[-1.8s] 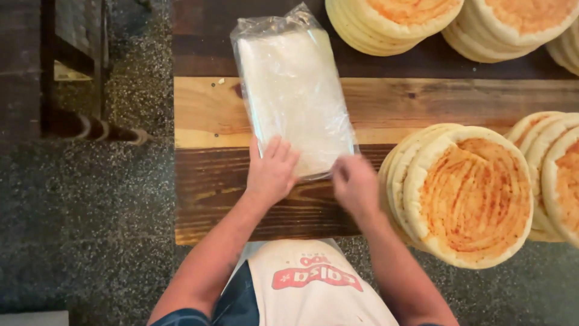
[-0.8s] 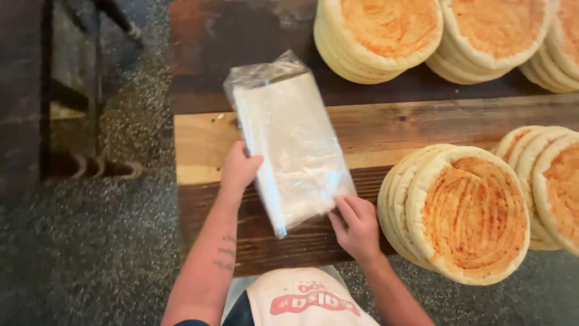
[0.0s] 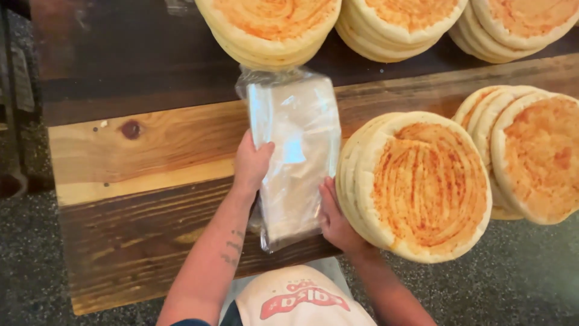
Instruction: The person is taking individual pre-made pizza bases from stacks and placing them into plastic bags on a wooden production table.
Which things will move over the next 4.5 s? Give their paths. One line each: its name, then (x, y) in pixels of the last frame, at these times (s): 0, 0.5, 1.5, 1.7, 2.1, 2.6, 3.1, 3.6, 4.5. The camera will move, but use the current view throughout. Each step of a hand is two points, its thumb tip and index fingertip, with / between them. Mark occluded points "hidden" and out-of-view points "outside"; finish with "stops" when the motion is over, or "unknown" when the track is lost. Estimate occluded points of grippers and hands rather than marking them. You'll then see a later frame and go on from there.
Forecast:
pack of clear plastic bags: (293, 156) (276, 155) stops
clear plastic bag: hidden (298, 201) (366, 213) (361, 211) (272, 191) (270, 218) (231, 230) (214, 212) (150, 139)
left hand: (272, 144)/(263, 128) (283, 209)/(279, 206) (290, 201)/(301, 205) (282, 183)/(296, 182) (200, 121)/(195, 109) (219, 203)/(213, 204) (161, 203)/(167, 197) (230, 215)/(232, 221) (3, 201)/(24, 207)
right hand: (322, 205)/(318, 184) (321, 219)/(324, 213) (365, 251)/(417, 190) (363, 225)/(377, 241) (283, 161)/(279, 177) (278, 210)/(285, 220) (290, 196)/(292, 209) (247, 193)/(250, 227) (287, 162)/(282, 169)

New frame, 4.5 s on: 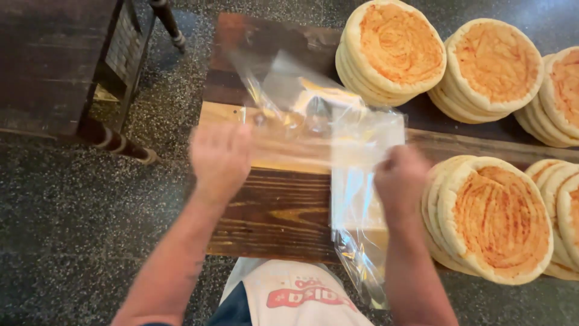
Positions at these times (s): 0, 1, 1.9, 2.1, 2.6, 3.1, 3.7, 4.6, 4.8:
sauced pizza base: (496, 220) (445, 223) (295, 220) (302, 204) (319, 213) outside (274, 56) stops
clear plastic bag: (303, 118) (282, 141) (288, 160) (296, 187) (320, 192) (277, 3) (271, 78) stops
clear plastic bag: hidden hidden hidden hidden hidden hidden (379, 252) (358, 201) (346, 178)
left hand: (238, 123)/(243, 131) (294, 153)/(297, 159) (239, 203)/(233, 205) (237, 258)/(237, 255) (195, 104)/(186, 140) (189, 54)/(212, 39) (348, 270)/(372, 248) (352, 154)/(352, 155) (308, 132)/(309, 133)
right hand: (394, 162)/(391, 165) (468, 188)/(464, 162) (355, 213)/(355, 209) (355, 249)/(357, 246) (458, 152)/(464, 129) (356, 79)/(346, 68) (416, 297)/(403, 295) (392, 176)/(404, 183) (410, 175)/(403, 179)

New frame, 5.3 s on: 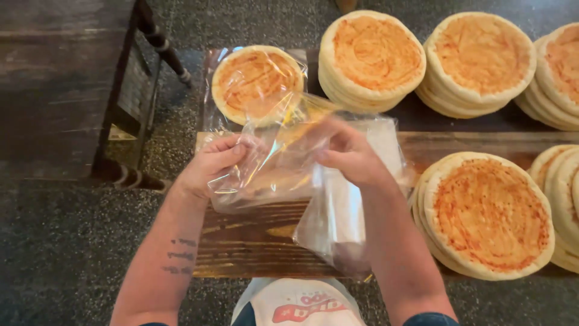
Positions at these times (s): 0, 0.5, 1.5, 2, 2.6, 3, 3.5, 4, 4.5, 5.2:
sauced pizza base: (489, 215) (489, 215) (489, 215) (489, 215) (489, 215) (488, 214) (300, 233) (286, 222) (286, 219) (272, 62)
clear plastic bag: (276, 158) (273, 170) (263, 200) (284, 142) (270, 185) (269, 184) (275, 168) (276, 155) (296, 223) (271, 74)
left hand: (245, 149)/(253, 145) (209, 131)/(194, 115) (290, 195)/(293, 188) (218, 134)/(211, 129) (253, 205)/(263, 202) (273, 187)/(274, 198) (277, 175)/(282, 179) (230, 200)/(228, 193) (225, 271)/(225, 270) (177, 119)/(198, 122)
right hand: (310, 155)/(312, 130) (306, 143)/(313, 146) (286, 214)/(302, 178) (355, 156)/(355, 143) (406, 183)/(403, 157) (490, 174)/(509, 168) (338, 222)/(350, 217) (321, 171)/(324, 172) (379, 229)/(374, 220) (357, 82)/(343, 73)

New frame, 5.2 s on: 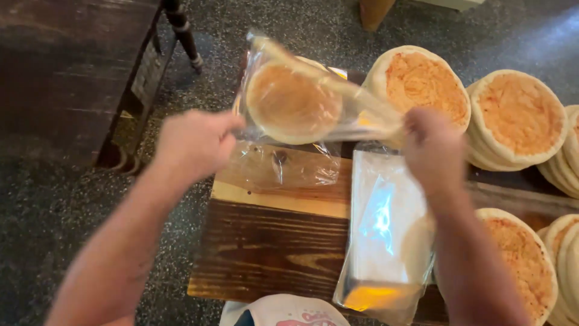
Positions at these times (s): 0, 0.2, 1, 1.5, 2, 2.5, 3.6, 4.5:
sauced pizza base: (326, 89) (295, 98) stops
clear plastic bag: (321, 100) (290, 121) stops
clear plastic bag: hidden hidden (392, 258) (391, 258) (403, 253) (332, 204) (321, 204) (309, 195)
left hand: (223, 137)/(242, 141) (269, 161)/(272, 139) (363, 271)/(365, 272) (379, 250)/(377, 249) (398, 248)/(391, 247) (304, 166)/(300, 166) (330, 207)/(322, 192) (369, 297)/(370, 263)
right hand: (419, 133)/(408, 122) (350, 189)/(344, 172) (408, 300)/(409, 307) (415, 283)/(422, 279) (377, 247)/(389, 263) (359, 250)/(379, 224) (390, 280)/(416, 276) (384, 269)/(386, 271)

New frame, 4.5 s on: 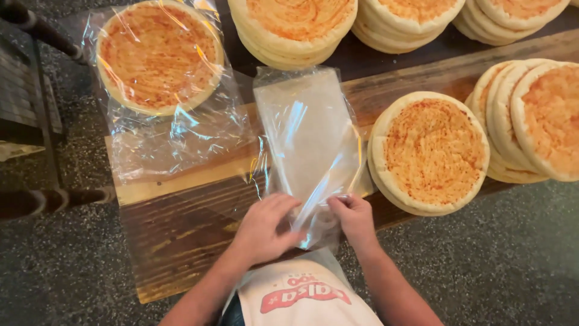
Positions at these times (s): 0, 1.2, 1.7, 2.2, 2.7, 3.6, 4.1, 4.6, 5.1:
clear plastic bag: (213, 168) (213, 168) (213, 168) (200, 144) (103, 198) (215, 187) (222, 211) (209, 149) (218, 153)
left hand: (307, 238)/(301, 205) (292, 207)/(292, 183) (210, 212)/(207, 193) (197, 166)/(185, 169) outside (235, 196)/(237, 190) (217, 213)/(218, 196) (159, 215)/(164, 193) (213, 195)/(214, 187)
right hand: (328, 201)/(331, 202) (326, 157)/(332, 148) (316, 168)/(305, 166) (304, 213)/(295, 189) (263, 199)/(272, 152) (249, 184)/(253, 205) (265, 179)/(259, 175) (276, 173)/(280, 164) (433, 120)/(435, 87)

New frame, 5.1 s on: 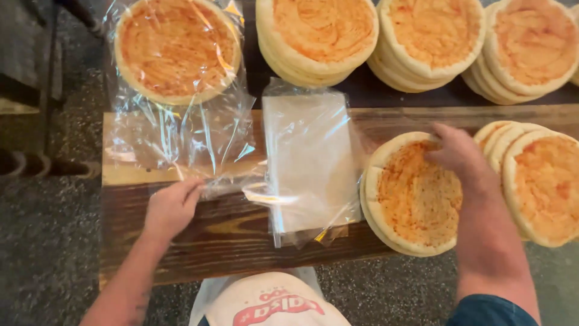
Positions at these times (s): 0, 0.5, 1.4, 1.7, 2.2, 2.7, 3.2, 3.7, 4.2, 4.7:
sauced pizza base: (421, 193) (267, 228) (224, 226) (169, 234) (144, 9) (165, 36) stops
clear plastic bag: (213, 149) (206, 166) (216, 219) (173, 212) (137, 37) (175, 68) stops
clear plastic bag: hidden hidden hidden hidden hidden hidden (315, 180) (310, 192) (290, 199) (291, 176)
left hand: (199, 190)/(202, 183) (205, 172)/(210, 171) (159, 301)/(156, 300) outside (23, 108)/(58, 109) (217, 122)/(201, 96) (318, 182)/(312, 184) (318, 204)/(310, 193) (294, 193)/(296, 198) (230, 93)/(229, 98)
right hand: (428, 156)/(434, 125) (299, 202)/(304, 181) (311, 264)/(303, 253) (364, 137)/(365, 133) (287, 114)/(275, 107) (308, 215)/(307, 212) (344, 218)/(346, 212) (319, 190)/(324, 194) (304, 191)/(305, 200) (322, 196)/(320, 198)

